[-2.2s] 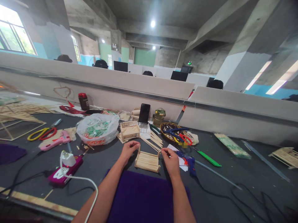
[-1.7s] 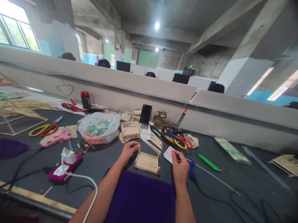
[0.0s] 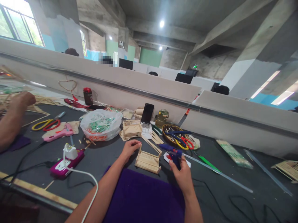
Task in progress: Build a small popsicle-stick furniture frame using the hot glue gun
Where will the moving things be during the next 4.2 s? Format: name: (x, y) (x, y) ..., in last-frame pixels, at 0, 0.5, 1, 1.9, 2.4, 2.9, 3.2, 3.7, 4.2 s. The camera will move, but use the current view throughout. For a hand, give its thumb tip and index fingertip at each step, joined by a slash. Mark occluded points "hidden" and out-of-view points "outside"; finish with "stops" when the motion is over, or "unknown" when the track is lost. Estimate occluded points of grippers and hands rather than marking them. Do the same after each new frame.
blue hot glue gun: (174, 153) (153, 153) (147, 155) (147, 157) (148, 156) (149, 156) (148, 156) (149, 156) (152, 155)
right hand: (172, 161)/(173, 154) (158, 158)/(153, 151) (154, 158)/(148, 152) (155, 158)/(148, 153) (156, 157)/(149, 152) (156, 157)/(149, 152) (155, 158)/(149, 152) (156, 157)/(149, 153) (159, 157)/(153, 151)

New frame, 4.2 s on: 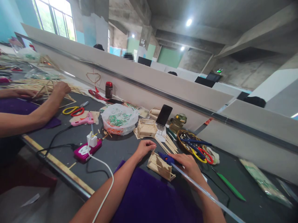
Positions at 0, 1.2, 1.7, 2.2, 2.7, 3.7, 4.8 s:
blue hot glue gun: (168, 159) (206, 180) (215, 184) stops
right hand: (175, 163)/(168, 156) (213, 181)/(214, 183) (186, 161)/(182, 156) (182, 163)/(177, 158) (181, 163)/(176, 158) (181, 164)/(175, 158) (182, 162)/(178, 157)

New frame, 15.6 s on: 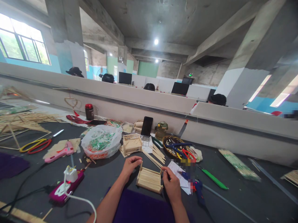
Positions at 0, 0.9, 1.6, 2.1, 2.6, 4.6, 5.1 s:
left hand: (142, 161)/(142, 160) (143, 161)/(142, 162) (143, 161)/(142, 162) (143, 161)/(142, 162) (143, 161)/(142, 162) (134, 153)/(135, 155) (136, 154)/(137, 154)

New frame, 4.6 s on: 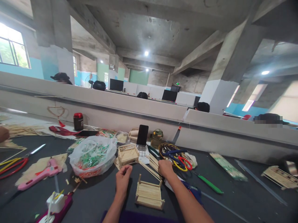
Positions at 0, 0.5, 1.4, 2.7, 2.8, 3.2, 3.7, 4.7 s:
thin wooden stick: hidden (159, 160) (151, 179) (153, 184) (153, 184) (151, 183) (152, 181) (152, 180)
left hand: (133, 167)/(132, 168) (135, 168)/(135, 167) (139, 178)/(141, 170) (143, 180)/(142, 182) (142, 180)/(141, 181) (141, 179)/(139, 174) (142, 180)/(141, 173) (143, 178)/(142, 176)

